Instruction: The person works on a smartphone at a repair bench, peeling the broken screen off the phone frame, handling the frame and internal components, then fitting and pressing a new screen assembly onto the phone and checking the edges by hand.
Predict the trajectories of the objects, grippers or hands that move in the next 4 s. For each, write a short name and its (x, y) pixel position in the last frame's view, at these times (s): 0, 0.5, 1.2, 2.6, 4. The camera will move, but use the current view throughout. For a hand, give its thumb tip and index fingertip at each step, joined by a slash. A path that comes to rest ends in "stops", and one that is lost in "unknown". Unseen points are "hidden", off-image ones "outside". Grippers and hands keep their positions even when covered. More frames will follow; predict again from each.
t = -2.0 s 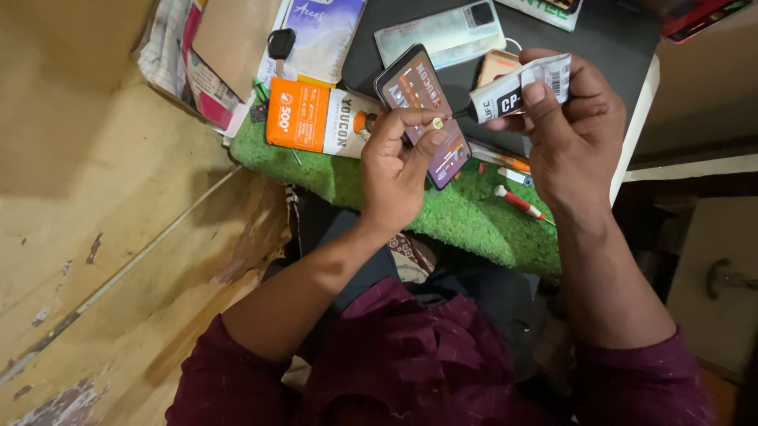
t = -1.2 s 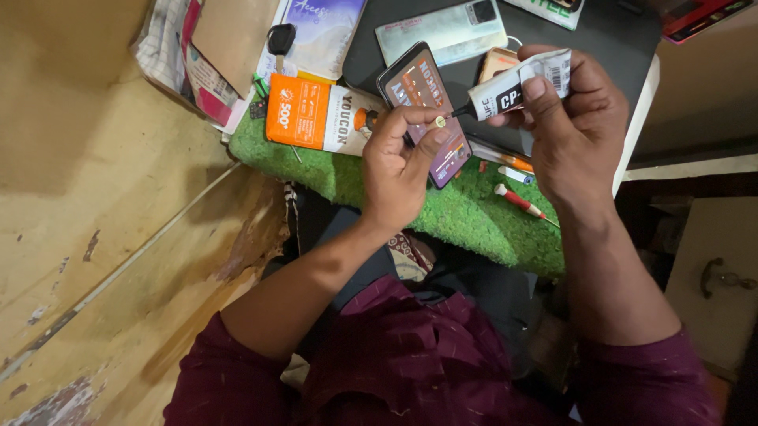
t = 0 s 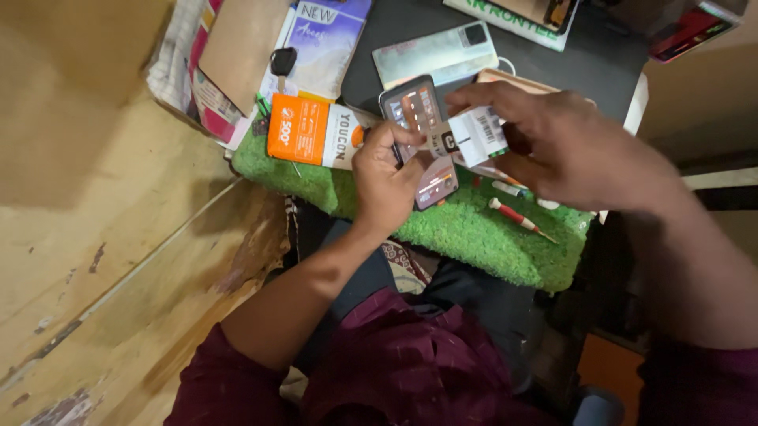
smartphone with lit screen: (420, 142) (421, 105) (413, 107) (437, 102) (488, 178)
CP-0002 glue tube: (467, 137) (456, 42) (455, 41) outside outside
left hand: (431, 147)/(422, 139) (427, 100)/(422, 92) (418, 99)/(420, 76) (414, 88)/(391, 22) (487, 244)/(493, 166)
right hand: (482, 167)/(459, 102) (450, 69)/outside (436, 45)/outside (435, 208)/(507, 82) (544, 189)/(526, 133)

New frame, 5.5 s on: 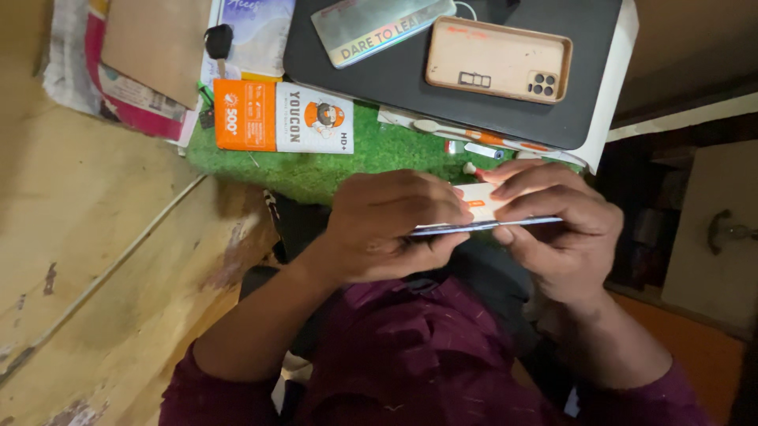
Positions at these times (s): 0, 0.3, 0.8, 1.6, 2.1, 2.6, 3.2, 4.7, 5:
smartphone with lit screen: (476, 211) (477, 220) (472, 222) (459, 218) (467, 218) (468, 217) (468, 217) (460, 213) (456, 214)
left hand: (459, 230)/(457, 217) (458, 240)/(448, 238) (456, 245)/(448, 246) (439, 242)/(424, 241) (439, 247)/(427, 243) (440, 249)/(426, 247) (454, 243)/(442, 243) (446, 232)/(430, 233) (440, 235)/(423, 240)
right hand: (495, 229)/(504, 215) (503, 243)/(515, 231) (492, 245)/(504, 230) (507, 248)/(509, 232) (525, 236)/(527, 225) (526, 231)/(525, 224) (520, 237)/(523, 228) (484, 227)/(500, 217) (485, 240)/(499, 227)

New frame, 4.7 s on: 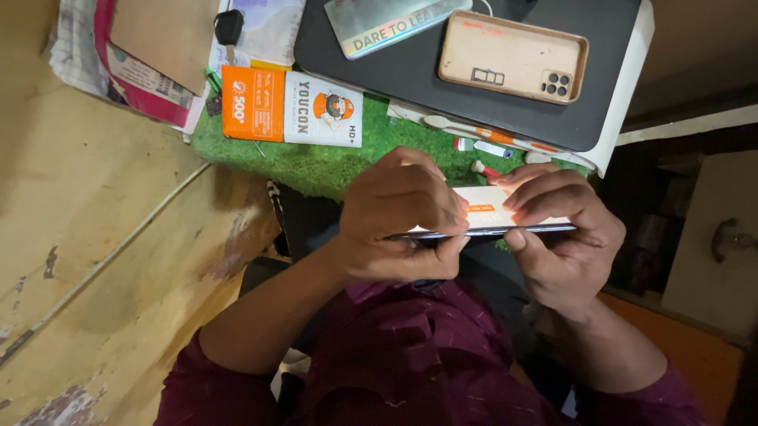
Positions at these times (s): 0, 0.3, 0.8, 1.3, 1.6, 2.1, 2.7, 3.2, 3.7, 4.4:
smartphone with lit screen: (481, 213) (477, 213) (480, 217) (410, 126) (411, 130) (426, 144) (453, 173) (452, 178) (456, 183) (461, 184)
left hand: (466, 232)/(451, 232) (460, 235)/(444, 238) (461, 240)/(444, 241) (393, 142)/(374, 136) (397, 143)/(382, 136) (411, 156)/(402, 147) (445, 190)/(432, 189) (452, 197)/(444, 206) (450, 197)/(439, 193) (450, 203)/(436, 198)
right hand: (504, 229)/(521, 218) (507, 242)/(521, 229) (507, 241)/(523, 229) (488, 176)/(489, 164) (464, 188)/(464, 176) (498, 193)/(511, 179) (499, 209)/(512, 194) (484, 200)/(494, 189) (473, 195)/(485, 186) (485, 196)/(491, 200)

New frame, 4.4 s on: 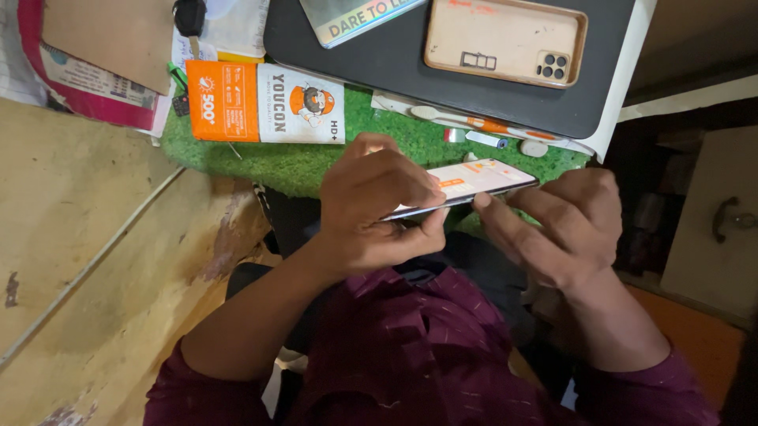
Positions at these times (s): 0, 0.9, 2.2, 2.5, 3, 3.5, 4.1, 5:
smartphone with lit screen: (456, 187) (449, 185) (448, 179) (446, 179) (451, 179) (450, 176) (449, 178) (412, 149)
left hand: (445, 207)/(429, 204) (438, 201)/(432, 179) (440, 189)/(428, 180) (441, 190)/(427, 180) (444, 190)/(440, 180) (443, 189)/(442, 178) (442, 195)/(440, 180) (429, 194)/(387, 76)
right hand: (482, 194)/(489, 201) (473, 196)/(479, 179) (470, 183)/(470, 182) (464, 184)/(470, 184) (466, 178)/(467, 178) (459, 197)/(461, 181) (458, 193)/(468, 173) (455, 162)/(468, 118)

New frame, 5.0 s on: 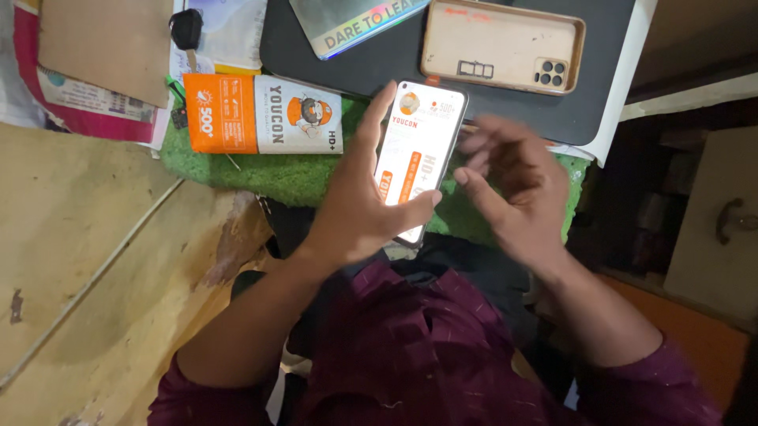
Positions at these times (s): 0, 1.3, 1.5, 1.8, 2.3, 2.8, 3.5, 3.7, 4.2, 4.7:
left hand: (433, 205)/(391, 90) (430, 200)/(377, 93) (431, 201)/(378, 96) (430, 201)/(375, 93) (427, 198)/(375, 90) (422, 203)/(379, 90) (421, 208)/(406, 105) (420, 208)/(405, 105) (450, 197)/(373, 110) (439, 192)/(368, 86)
right hand: (459, 174)/(471, 130) (444, 177)/(432, 173) (445, 177)/(432, 175) (443, 174)/(430, 174) (442, 174)/(434, 172) (441, 175)/(435, 179) (455, 189)/(437, 182) (455, 192)/(438, 181) (457, 179)/(456, 171) (450, 192)/(438, 182)

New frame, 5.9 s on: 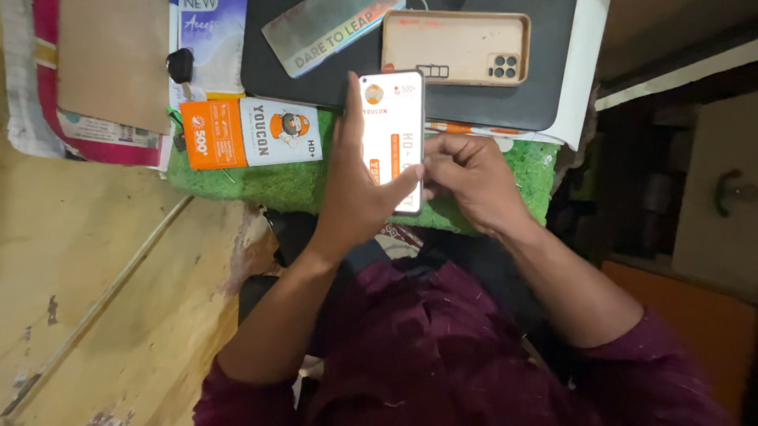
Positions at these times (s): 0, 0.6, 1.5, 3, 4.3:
smartphone with lit screen: (391, 142) (382, 141) (374, 139) (374, 170) (377, 170)
left hand: (414, 169)/(347, 75) (407, 162)/(337, 77) (399, 156)/(331, 87) (368, 208)/(374, 126) (365, 203)/(388, 154)
right hand: (424, 160)/(414, 161) (414, 206)/(399, 150) (419, 214)/(403, 156) (479, 220)/(469, 187) (692, 322)/(697, 319)

